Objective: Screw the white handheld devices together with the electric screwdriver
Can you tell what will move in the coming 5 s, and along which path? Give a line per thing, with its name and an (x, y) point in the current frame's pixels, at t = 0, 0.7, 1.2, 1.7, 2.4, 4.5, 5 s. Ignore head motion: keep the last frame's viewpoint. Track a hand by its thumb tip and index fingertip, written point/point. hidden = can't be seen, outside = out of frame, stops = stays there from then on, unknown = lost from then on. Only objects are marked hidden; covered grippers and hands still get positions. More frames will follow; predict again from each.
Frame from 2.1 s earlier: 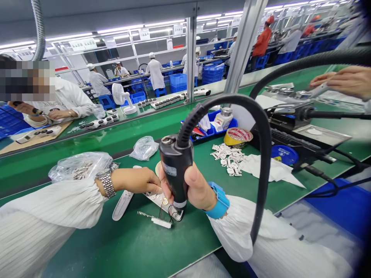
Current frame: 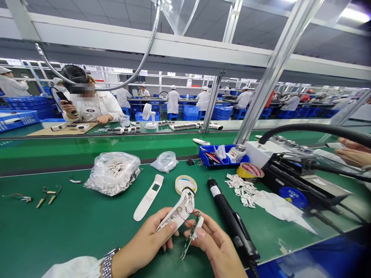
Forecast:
black electric screwdriver: (231, 219) (231, 219) (231, 219) (231, 219) (231, 219) (231, 219) (237, 210)
white handheld device body: (176, 215) (168, 236) (169, 222) (168, 220) (166, 234) hidden hidden
green circuit board with display: (192, 236) (189, 238) (186, 239) (175, 230) (174, 218) hidden hidden
left hand: (180, 221)/(181, 215) (180, 211)/(181, 223) (181, 228)/(183, 209) (169, 219)/(181, 215) (182, 233)/(183, 214) unknown

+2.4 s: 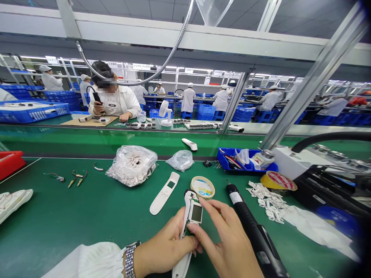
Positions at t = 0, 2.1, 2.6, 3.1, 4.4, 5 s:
black electric screwdriver: (254, 229) (254, 229) (266, 224) (293, 166) (254, 185) (256, 192)
white handheld device body: (187, 236) hidden hidden hidden (190, 204) (190, 205)
green circuit board with display: (194, 220) hidden hidden hidden (191, 194) (190, 193)
right hand: (196, 221)/(199, 199) (263, 217)/(250, 205) (257, 223)/(248, 213) (281, 162)/(275, 153) (285, 184)/(257, 172) (289, 194)/(258, 177)

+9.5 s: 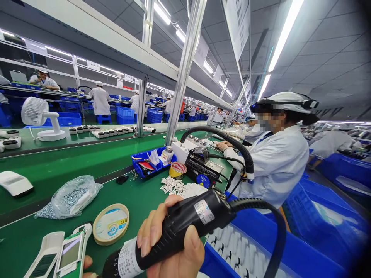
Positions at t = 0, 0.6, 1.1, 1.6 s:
black electric screwdriver: (173, 234) (165, 231) (180, 227) outside
green circuit board with display: hidden hidden (80, 266) (89, 266)
right hand: (190, 225)/(171, 205) (191, 207)/(172, 197) (195, 222)/(171, 204) (158, 267)/(143, 248)

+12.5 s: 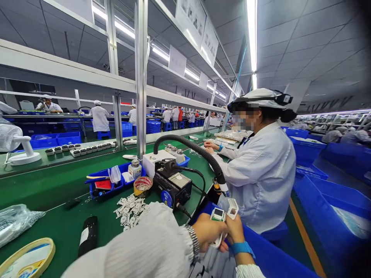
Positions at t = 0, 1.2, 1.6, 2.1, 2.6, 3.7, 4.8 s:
black electric screwdriver: (89, 236) (89, 236) (89, 236) (89, 236) (77, 236) outside outside
white handheld device body: (219, 228) outside outside hidden outside outside outside
white front cover with window: (232, 210) outside outside hidden hidden hidden hidden
left hand: (229, 225)/(228, 227) outside outside unknown

